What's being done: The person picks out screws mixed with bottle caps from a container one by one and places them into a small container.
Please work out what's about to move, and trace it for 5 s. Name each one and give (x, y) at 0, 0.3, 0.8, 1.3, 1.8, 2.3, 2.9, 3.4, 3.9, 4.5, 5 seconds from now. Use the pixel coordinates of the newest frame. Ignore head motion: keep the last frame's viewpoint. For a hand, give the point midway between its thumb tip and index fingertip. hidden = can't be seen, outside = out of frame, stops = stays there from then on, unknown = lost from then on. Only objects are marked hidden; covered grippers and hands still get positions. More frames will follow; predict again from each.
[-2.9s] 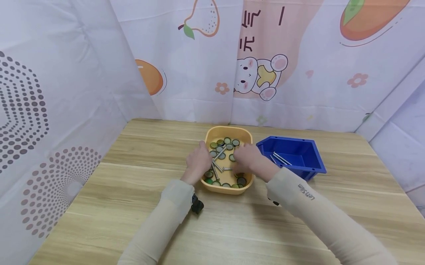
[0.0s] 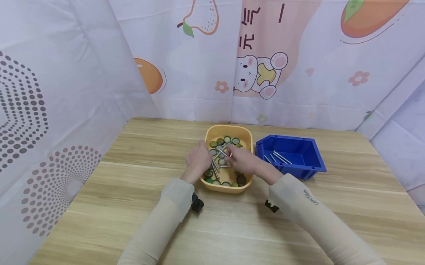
silver screw: (222, 153) (227, 149) (235, 145) (248, 139) (261, 138) (275, 145) (278, 157) stops
right hand: (230, 159) (232, 154) (242, 150) (255, 143) (270, 142) (284, 147) (280, 147) (264, 143) (243, 145) (223, 161) (217, 168)

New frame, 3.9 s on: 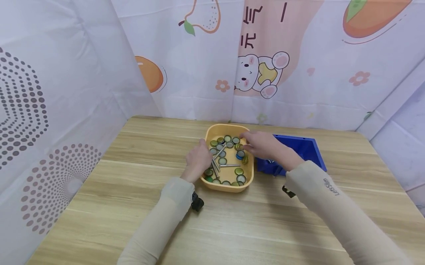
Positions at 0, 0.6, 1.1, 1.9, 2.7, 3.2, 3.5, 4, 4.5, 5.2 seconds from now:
silver screw: (216, 170) (216, 170) hidden hidden (220, 164) (222, 165) (223, 160) (224, 158) (226, 157) (232, 154)
right hand: (244, 144) (223, 161) (217, 167) (224, 166) (226, 166) (228, 168) (229, 165) (230, 164) (231, 162) (238, 157)

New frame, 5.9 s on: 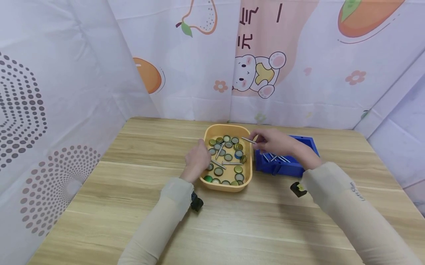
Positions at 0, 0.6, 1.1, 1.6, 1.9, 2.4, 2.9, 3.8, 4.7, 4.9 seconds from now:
silver screw: (249, 141) (271, 139) (279, 147) (286, 157) stops
right hand: (257, 144) (279, 142) (290, 148) (287, 148) (280, 144) (261, 139) (239, 149) (231, 166) (235, 168) (235, 167)

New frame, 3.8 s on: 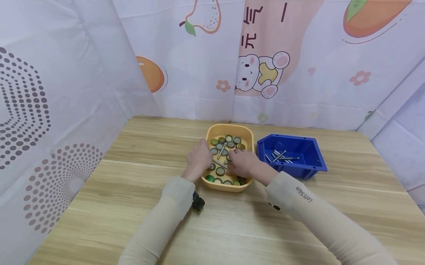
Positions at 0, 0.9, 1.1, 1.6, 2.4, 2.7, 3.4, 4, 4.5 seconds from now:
silver screw: (231, 163) (230, 165) (228, 164) (226, 155) (225, 157) (225, 155) (233, 146) (257, 133) (276, 133)
right hand: (233, 166) (237, 169) (237, 167) (234, 158) (229, 162) (230, 160) (239, 151) (263, 137) (283, 138)

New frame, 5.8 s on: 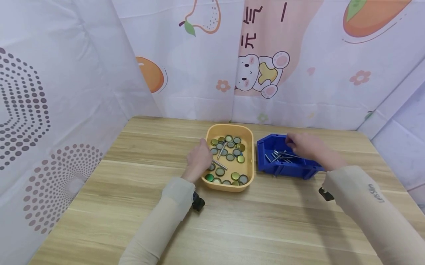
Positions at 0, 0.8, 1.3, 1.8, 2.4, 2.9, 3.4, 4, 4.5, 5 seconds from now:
silver screw: (220, 164) (220, 164) (220, 164) (220, 164) (221, 164) (222, 162) (224, 160) (227, 155) (225, 155) (230, 151)
right hand: (293, 145) (265, 139) (241, 146) (223, 159) (223, 166) (229, 164) (230, 164) (233, 163) (229, 163) (235, 158)

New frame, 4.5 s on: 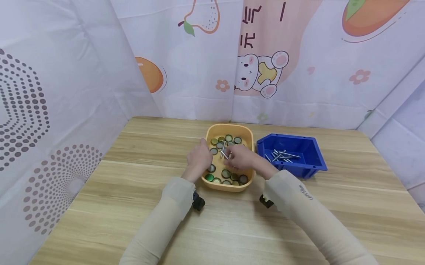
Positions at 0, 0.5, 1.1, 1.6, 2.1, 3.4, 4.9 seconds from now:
silver screw: (224, 155) (229, 151) (251, 138) (271, 140) (285, 149) (291, 153) (291, 153)
right hand: (229, 163) (235, 157) (257, 144) (277, 145) (292, 153) (273, 140) (227, 153)

